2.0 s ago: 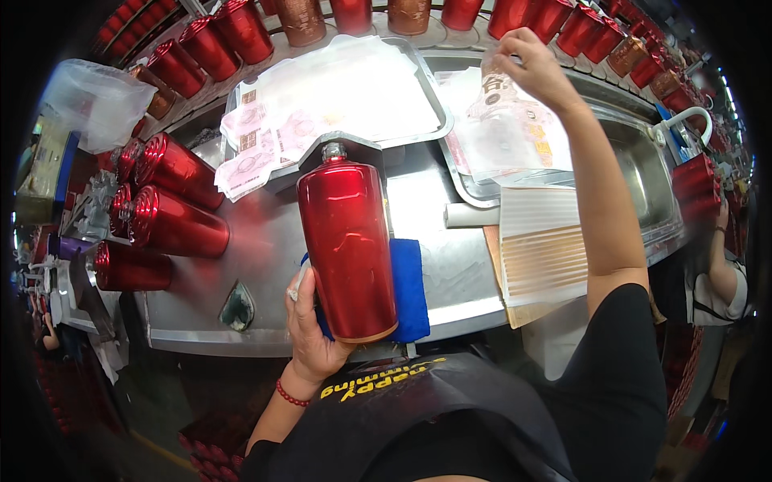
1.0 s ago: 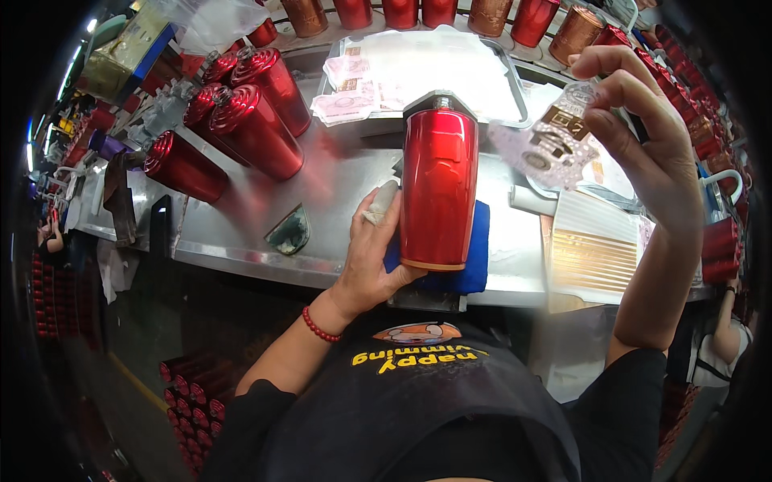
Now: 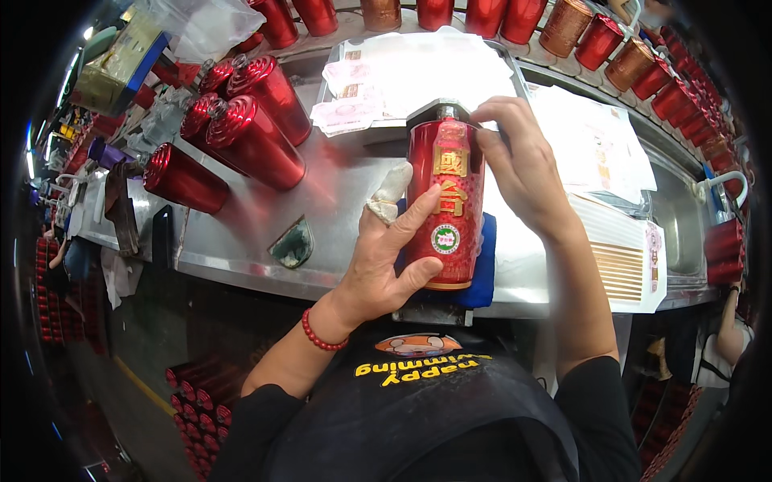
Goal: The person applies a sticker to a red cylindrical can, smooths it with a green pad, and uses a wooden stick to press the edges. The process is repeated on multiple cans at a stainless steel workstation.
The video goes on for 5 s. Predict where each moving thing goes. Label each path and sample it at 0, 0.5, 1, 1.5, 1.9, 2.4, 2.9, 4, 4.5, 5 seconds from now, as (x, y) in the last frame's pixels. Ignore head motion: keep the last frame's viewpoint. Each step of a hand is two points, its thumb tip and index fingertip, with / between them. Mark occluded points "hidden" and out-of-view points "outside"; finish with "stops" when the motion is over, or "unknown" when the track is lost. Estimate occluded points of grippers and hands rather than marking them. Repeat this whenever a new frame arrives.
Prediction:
dark green scraper pad: hidden hidden hidden hidden (499, 204) (499, 204) hidden (471, 157) (485, 100) (486, 108)
left hand: (445, 263)/(442, 193) (443, 255)/(439, 184) (428, 209)/(422, 140) (448, 205)/(447, 146) (445, 211)/(440, 146) (434, 245)/(423, 151) (440, 269)/(426, 159) (446, 280)/(452, 195) (465, 230)/(460, 160) (407, 155)/(394, 111)
right hand: (476, 141)/(474, 124) (463, 216)/(460, 161) (471, 196)/(473, 137) (466, 198)/(462, 143) (469, 215)/(484, 147) (468, 255)/(485, 165) (458, 275)/(482, 169) (470, 149)/(471, 126) (475, 118)/(481, 105) (467, 134)/(472, 127)

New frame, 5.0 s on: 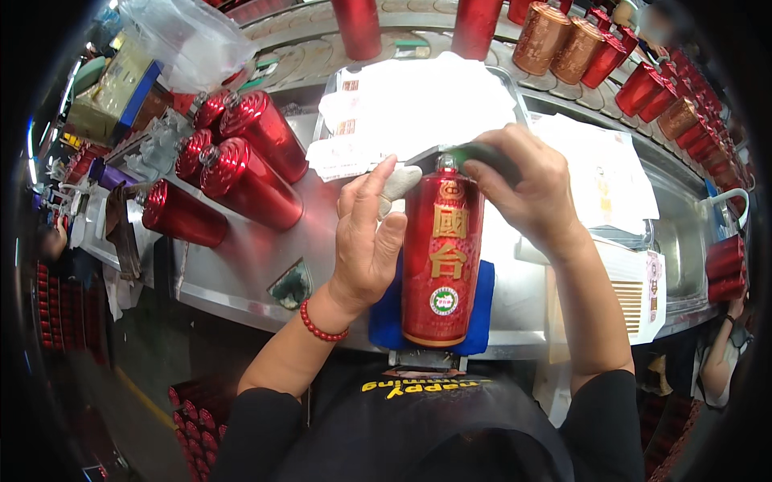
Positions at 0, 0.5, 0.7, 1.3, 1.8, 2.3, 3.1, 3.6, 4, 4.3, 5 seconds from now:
dark green scraper pad: (485, 160) (446, 266) (428, 308) (486, 270) (489, 272) (497, 264) (484, 322) (436, 361) (476, 298) (478, 296) (484, 243)
worn green scraper pad: (291, 286) (291, 286) (291, 286) (291, 286) (291, 286) (291, 286) (291, 286) (280, 269) (413, 302) (406, 290) (420, 236)
left hand: (402, 215)/(389, 161) (384, 247)/(364, 187) (398, 281)/(375, 217) (465, 353)/(458, 260) (464, 297)/(476, 234) (445, 353)/(462, 314) (382, 313)/(354, 253) (286, 277)/(282, 262) (407, 282)/(404, 261) (397, 278)/(391, 256) (420, 225)/(415, 204)
right hand: (465, 188)/(470, 179) (442, 309)/(441, 305) (453, 302)/(451, 292) (491, 248)/(485, 247) (494, 252)/(487, 247) (481, 272)/(485, 260) (463, 334)/(460, 321) (452, 350)/(448, 340) (470, 287)/(477, 274) (479, 284)/(488, 259) (473, 228)/(480, 209)

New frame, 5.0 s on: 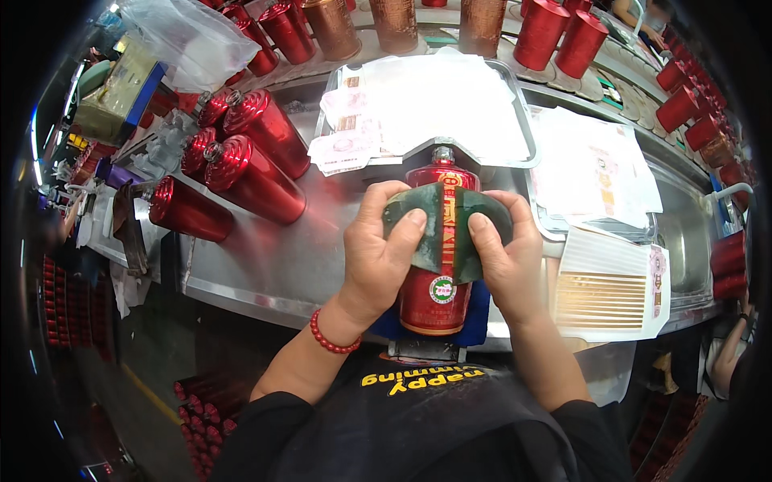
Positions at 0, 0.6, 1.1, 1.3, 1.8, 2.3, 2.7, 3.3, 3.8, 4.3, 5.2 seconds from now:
dark green scraper pad: (481, 231) (459, 187) (511, 211) (528, 225) (525, 246) (450, 277) (482, 202) (519, 270) (513, 279) (507, 274) (476, 287)
worn green scraper pad: (416, 223) (382, 245) hidden hidden hidden (358, 246) stops
left hand: (417, 213)/(413, 193) (384, 238)/(386, 216) (436, 270)/(459, 203) (445, 246)/(471, 194) (458, 242)/(475, 197) (433, 331)/(401, 265) (435, 323)/(390, 246) (448, 290)/(468, 240) (448, 322)/(465, 276) (454, 327)/(468, 283) (443, 315)/(400, 236)
right hand: (470, 216)/(477, 198) (456, 221)/(444, 201) (507, 202)/(508, 183) (522, 215)/(523, 196) (524, 231)/(520, 218) (448, 259)/(441, 246) (457, 251)/(451, 232) (515, 262)/(516, 253) (509, 274)/(511, 264) (503, 268)/(504, 258) (474, 266)/(476, 263)

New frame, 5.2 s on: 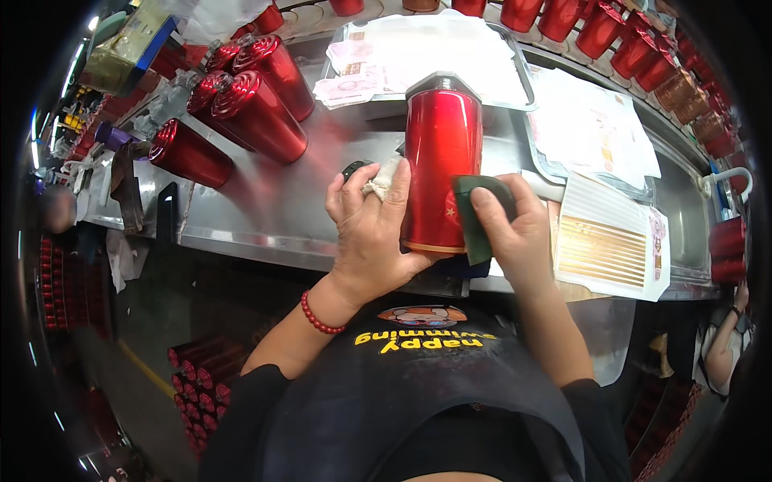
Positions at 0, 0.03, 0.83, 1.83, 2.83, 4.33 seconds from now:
red bottle with large gold characters: (442, 169) (440, 169) (439, 166) (403, 204) (278, 407) hidden
decal with large gold characters and green seal: (450, 153) (450, 153) (450, 153) (394, 204) hidden hidden
dark green scraper pad: (480, 214) (475, 215) (472, 262) hidden hidden (428, 151)
left hand: (445, 249)/(404, 160) (445, 249)/(404, 161) (434, 288)/(427, 214) (331, 113)/(349, 113) (268, 411)/(270, 422) (213, 82)/(219, 77)
right hand: (477, 191)/(479, 191) (468, 192)/(473, 191) (467, 272)/(471, 251) (463, 292)/(482, 200) (319, 274)/(299, 248) (506, 230)/(498, 201)

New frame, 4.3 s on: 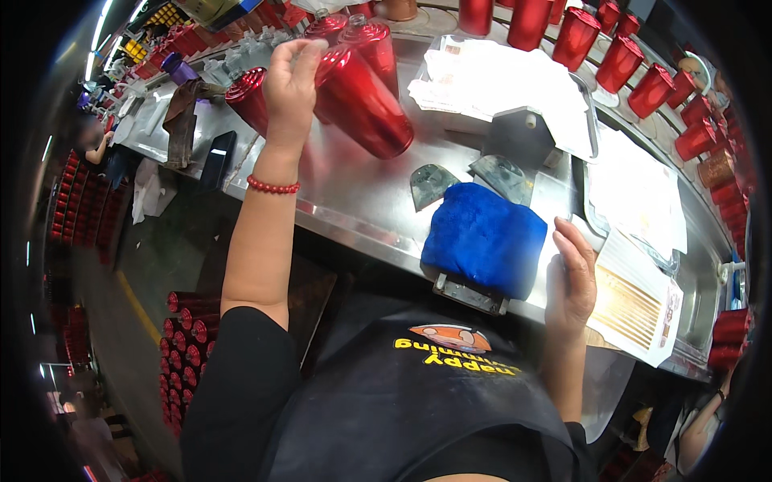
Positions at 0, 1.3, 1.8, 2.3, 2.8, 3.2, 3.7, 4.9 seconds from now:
red bottle with small gold square emblem: hidden (649, 87) (656, 180) (503, 207) (507, 206) (506, 209) (511, 200) (508, 194)
decal with small gold square emblem: hidden hidden hidden hidden hidden hidden (604, 124) (515, 212)
plain shiny red bottle: (362, 104) (313, 112) stops
left hand: (310, 48)/(315, 45) (383, 52)/(368, 16) (644, 202)/(630, 91) (506, 133)/(527, 151) (507, 143)/(508, 139) (504, 151)/(508, 143) (495, 287)/(497, 178) (489, 253)/(485, 171)
right hand: (549, 262)/(551, 233) (664, 60)/(671, 67) (702, 111)/(698, 126) (554, 161)/(536, 152) (543, 111)/(530, 105) (587, 101)/(594, 104) (601, 93)/(607, 93) (534, 178)/(544, 175)

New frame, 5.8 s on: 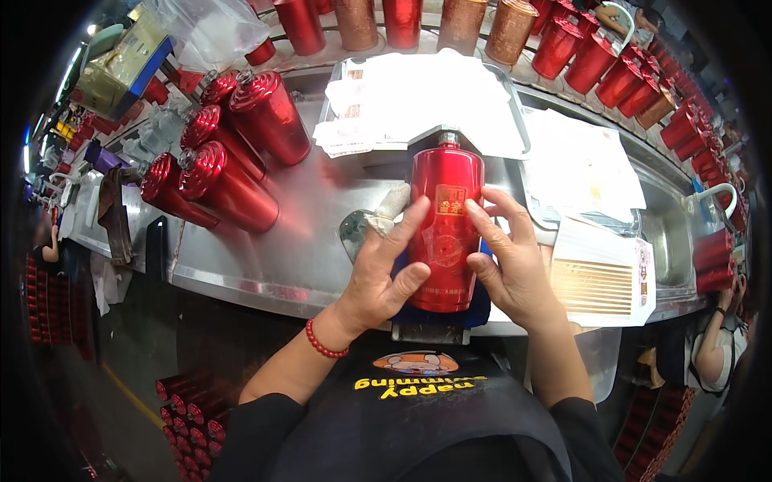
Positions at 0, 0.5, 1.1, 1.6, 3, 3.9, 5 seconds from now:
dark green scraper pad: hidden hidden hidden hidden (462, 326) (463, 325) (505, 238)
left hand: (431, 270)/(425, 203) (422, 250)/(413, 189) (441, 263)/(445, 198) (439, 270)/(445, 198) (444, 272)/(453, 206) stops
right hand: (466, 258)/(463, 209) (463, 258)/(462, 210) (462, 255)/(467, 194) (461, 266)/(466, 201) (464, 305)/(463, 295) (465, 304)/(465, 293) (496, 226)/(507, 216)

